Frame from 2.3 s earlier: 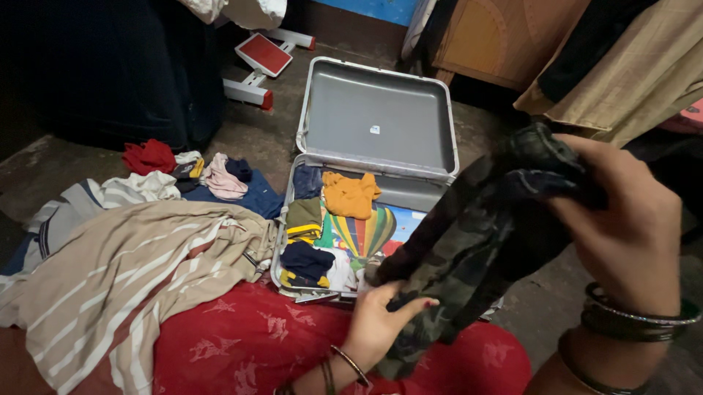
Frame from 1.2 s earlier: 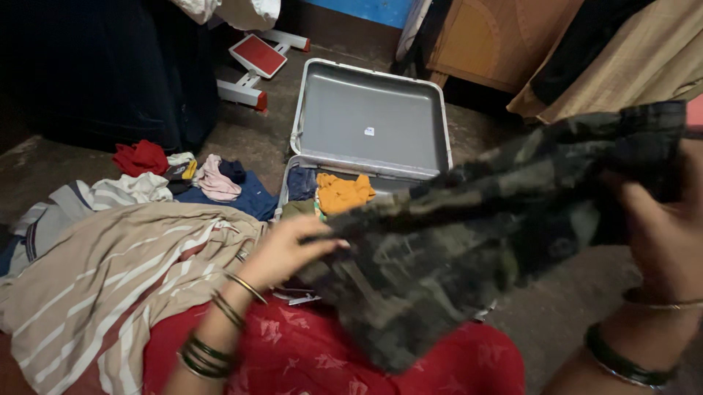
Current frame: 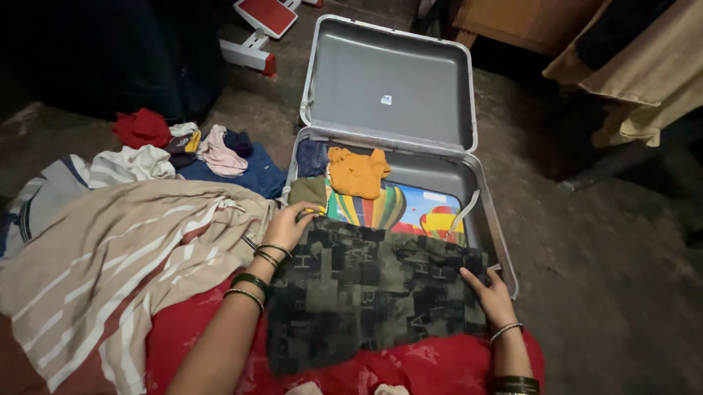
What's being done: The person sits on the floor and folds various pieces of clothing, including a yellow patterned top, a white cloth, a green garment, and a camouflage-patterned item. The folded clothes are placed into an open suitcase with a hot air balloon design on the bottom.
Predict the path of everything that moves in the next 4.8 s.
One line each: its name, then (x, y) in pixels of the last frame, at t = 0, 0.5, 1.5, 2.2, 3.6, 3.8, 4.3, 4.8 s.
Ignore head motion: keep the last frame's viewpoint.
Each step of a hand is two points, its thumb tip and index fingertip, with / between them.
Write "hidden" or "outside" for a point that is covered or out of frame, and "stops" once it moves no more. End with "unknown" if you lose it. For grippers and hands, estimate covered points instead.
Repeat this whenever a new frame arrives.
camouflage-patterned shorts: (373, 291) (375, 292) (387, 279) (387, 276) (401, 306) (405, 301) (404, 294) (403, 295)
left hand: (315, 217)/(316, 210) (305, 249)/(304, 220) (331, 245)/(334, 239) (319, 254)/(321, 232) (314, 365)/(340, 358) (327, 325)/(344, 319) (365, 323)/(376, 298) (364, 307)/(366, 280)
right hand: (465, 272)/(467, 267) (465, 269)/(467, 265) (480, 270)/(475, 266) (482, 268)/(477, 266) (492, 283)/(486, 282) (487, 285)/(482, 284) (489, 282)/(483, 280) (493, 283)/(487, 278)

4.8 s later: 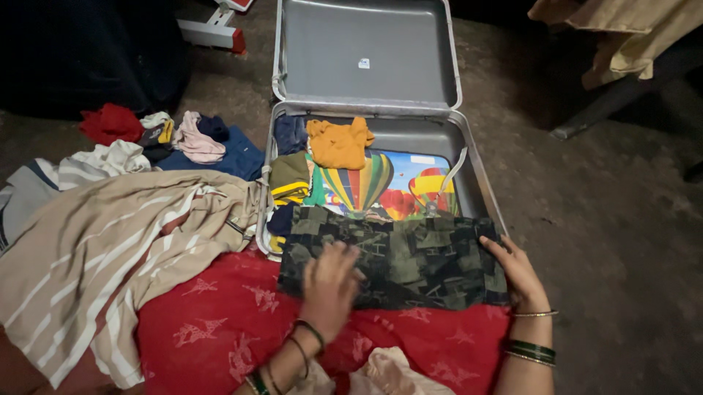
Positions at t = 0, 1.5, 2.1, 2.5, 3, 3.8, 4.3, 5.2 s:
camouflage-patterned shorts: (393, 261) (416, 260) (418, 263) (417, 262) (423, 263) (424, 266) (422, 266) (415, 264)
left hand: (354, 277)/(353, 250) (411, 276)/(416, 249) (378, 250)/(376, 234) (388, 277)/(386, 255) (383, 282)/(397, 270) (356, 235)/(360, 230) (401, 259)/(426, 233) (343, 239)/(340, 229)

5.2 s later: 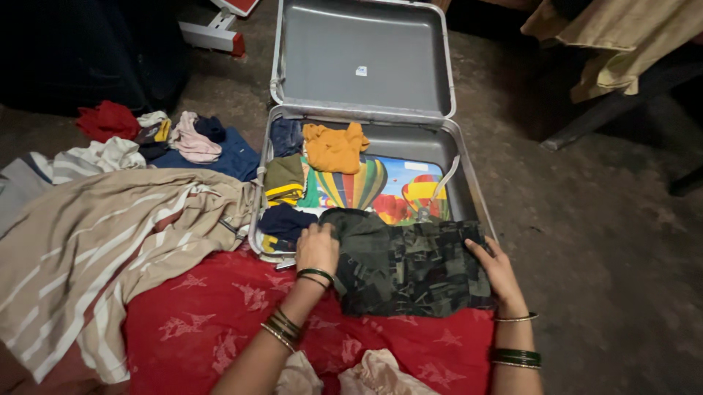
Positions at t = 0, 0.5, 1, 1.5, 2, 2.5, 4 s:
camouflage-patterned shorts: (404, 266) (402, 269) (407, 264) (409, 266) (412, 274) (408, 266) (357, 259)
left hand: (334, 239)/(331, 229) (359, 272)/(358, 259) (344, 222)/(346, 198) (345, 178)/(344, 178) (376, 221)/(382, 209) (347, 276)/(342, 273) (340, 267)/(352, 265)
right hand: (470, 243)/(466, 238) (467, 248)/(483, 233) (356, 296)/(358, 285) (357, 321)/(358, 312) (385, 313)/(388, 297) (460, 278)/(495, 267) (353, 303)/(361, 268)

